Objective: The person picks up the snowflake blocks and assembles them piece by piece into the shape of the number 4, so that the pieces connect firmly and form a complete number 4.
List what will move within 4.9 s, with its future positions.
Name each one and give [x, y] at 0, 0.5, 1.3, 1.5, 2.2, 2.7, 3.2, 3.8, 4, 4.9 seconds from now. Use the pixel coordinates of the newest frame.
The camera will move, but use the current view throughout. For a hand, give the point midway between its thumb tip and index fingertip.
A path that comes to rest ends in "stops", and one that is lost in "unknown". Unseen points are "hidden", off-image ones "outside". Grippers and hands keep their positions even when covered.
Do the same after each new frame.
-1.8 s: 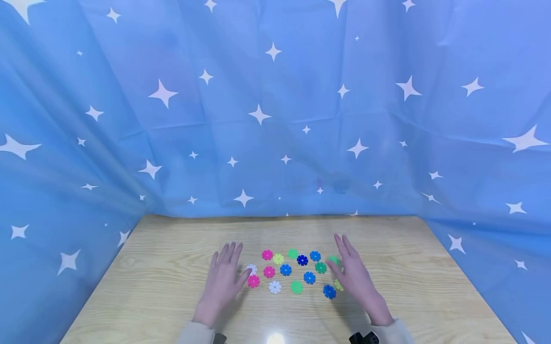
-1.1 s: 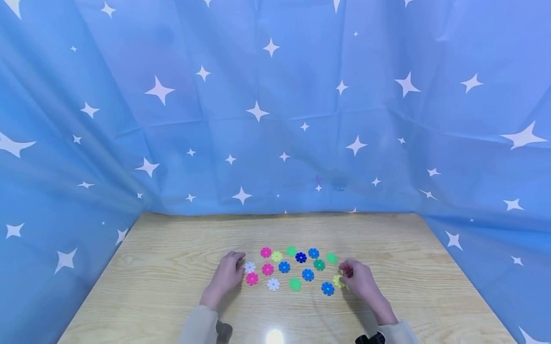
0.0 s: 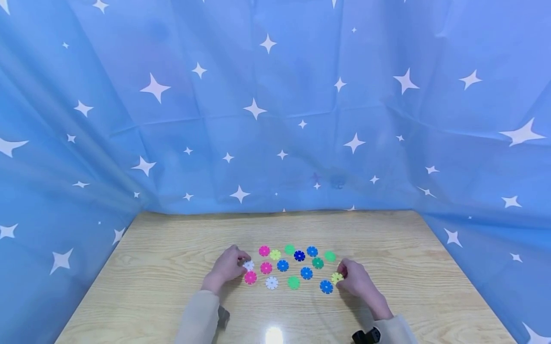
white snowflake block: [249, 266] [247, 264] [249, 264] [251, 261] [262, 259] [269, 260] [277, 264] [276, 265] [277, 265] [274, 259]
yellow snowflake block: [337, 278] [336, 277] [329, 273] [325, 272] [306, 266] [296, 264] [288, 265] [286, 265] [284, 266] [284, 260]
left hand: [254, 267] [252, 267] [252, 263] [255, 261] [268, 259] [277, 262] [281, 266] [283, 267] [284, 267] [282, 262]
right hand: [346, 281] [347, 278] [341, 274] [336, 272] [317, 265] [306, 263] [298, 265] [295, 265] [295, 265] [318, 255]

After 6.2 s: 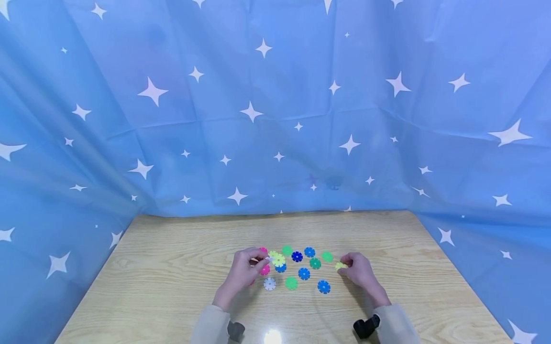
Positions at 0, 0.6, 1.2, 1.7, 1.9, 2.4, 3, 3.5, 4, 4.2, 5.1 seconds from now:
yellow snowflake block: [341, 266] [343, 267] [342, 268] [326, 262] [318, 260] [300, 256] [291, 258] [289, 258] stops
right hand: [348, 268] [349, 269] [352, 266] [336, 260] [329, 258] [311, 256] [301, 258] [299, 258] stops

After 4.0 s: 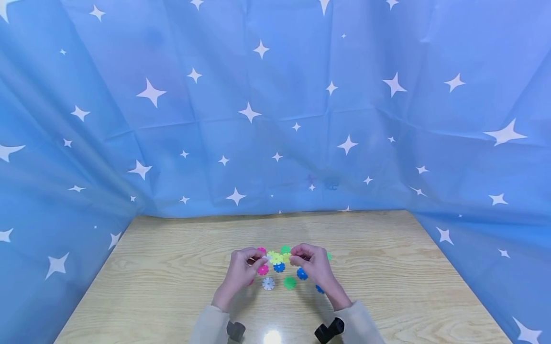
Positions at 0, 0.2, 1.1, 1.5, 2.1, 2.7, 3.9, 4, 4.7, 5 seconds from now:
white snowflake block: [267, 257] [266, 257] [265, 255] [263, 251] [254, 244] [248, 244] stops
yellow snowflake block: [275, 259] [274, 259] [274, 256] [273, 253] [265, 246] [259, 245] stops
yellow snowflake block: [286, 258] [285, 258] [284, 255] [282, 252] [275, 246] [270, 245] stops
left hand: [274, 260] [273, 260] [272, 255] [269, 250] [279, 252] [274, 249] stops
right hand: [297, 257] [296, 256] [294, 256] [293, 250] [286, 245] [290, 240] [332, 254] stops

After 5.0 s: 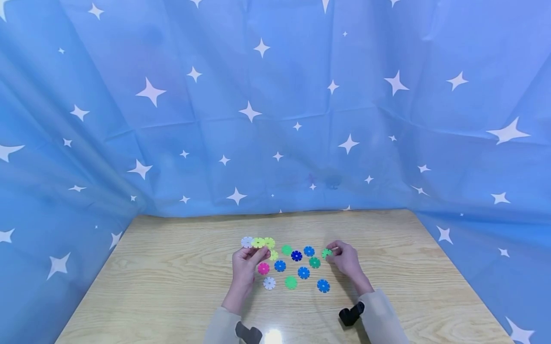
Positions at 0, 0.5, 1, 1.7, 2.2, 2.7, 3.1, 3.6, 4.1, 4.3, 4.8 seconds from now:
light green snowflake block: [327, 252] [314, 252] [299, 247] [284, 247] [283, 249] [285, 253] [284, 254] [281, 254] [277, 247] stops
right hand: [334, 254] [325, 251] [307, 249] [293, 246] [292, 250] [295, 254] [293, 254] [291, 255] [294, 247] [305, 252] [325, 278]

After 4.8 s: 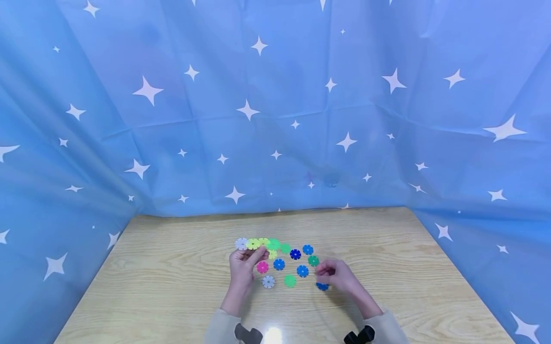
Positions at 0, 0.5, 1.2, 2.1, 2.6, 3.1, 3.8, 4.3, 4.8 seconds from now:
blue snowflake block: [322, 285] [322, 282] [320, 276] [295, 248] [288, 245] [286, 246] [282, 243] stops
right hand: [324, 276] [329, 286] [328, 274] [306, 248] [300, 246] [296, 246] [292, 244] [300, 255] [308, 267]

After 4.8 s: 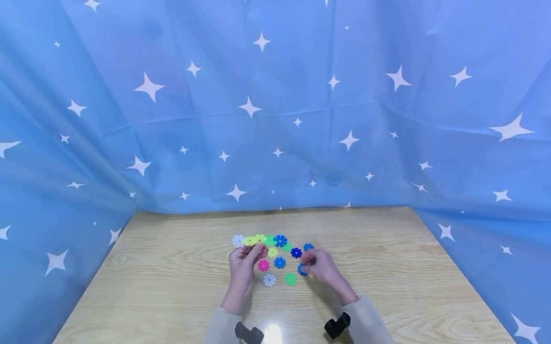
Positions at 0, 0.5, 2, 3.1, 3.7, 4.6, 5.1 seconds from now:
white snowflake block: [238, 242] [238, 242] [237, 240] [237, 243] [240, 245] [234, 241] [223, 243]
yellow snowflake block: [250, 241] [249, 241] [248, 240] [249, 241] [252, 243] [244, 241] [233, 242]
yellow snowflake block: [260, 239] [260, 239] [259, 239] [259, 239] [261, 241] [253, 240] [242, 240]
light green snowflake block: [269, 241] [269, 241] [269, 241] [269, 241] [271, 242] [263, 241] [252, 241]
blue snowflake block: [280, 241] [279, 241] [279, 241] [279, 239] [282, 242] [273, 240] [262, 239]
blue snowflake block: [302, 269] [303, 270] [305, 274] [291, 240] [293, 242] [283, 242] [272, 240]
left hand: [268, 244] [268, 245] [267, 244] [267, 244] [270, 248] [279, 246] [268, 245]
right hand: [309, 266] [308, 272] [312, 273] [303, 244] [303, 242] [296, 242] [312, 245]

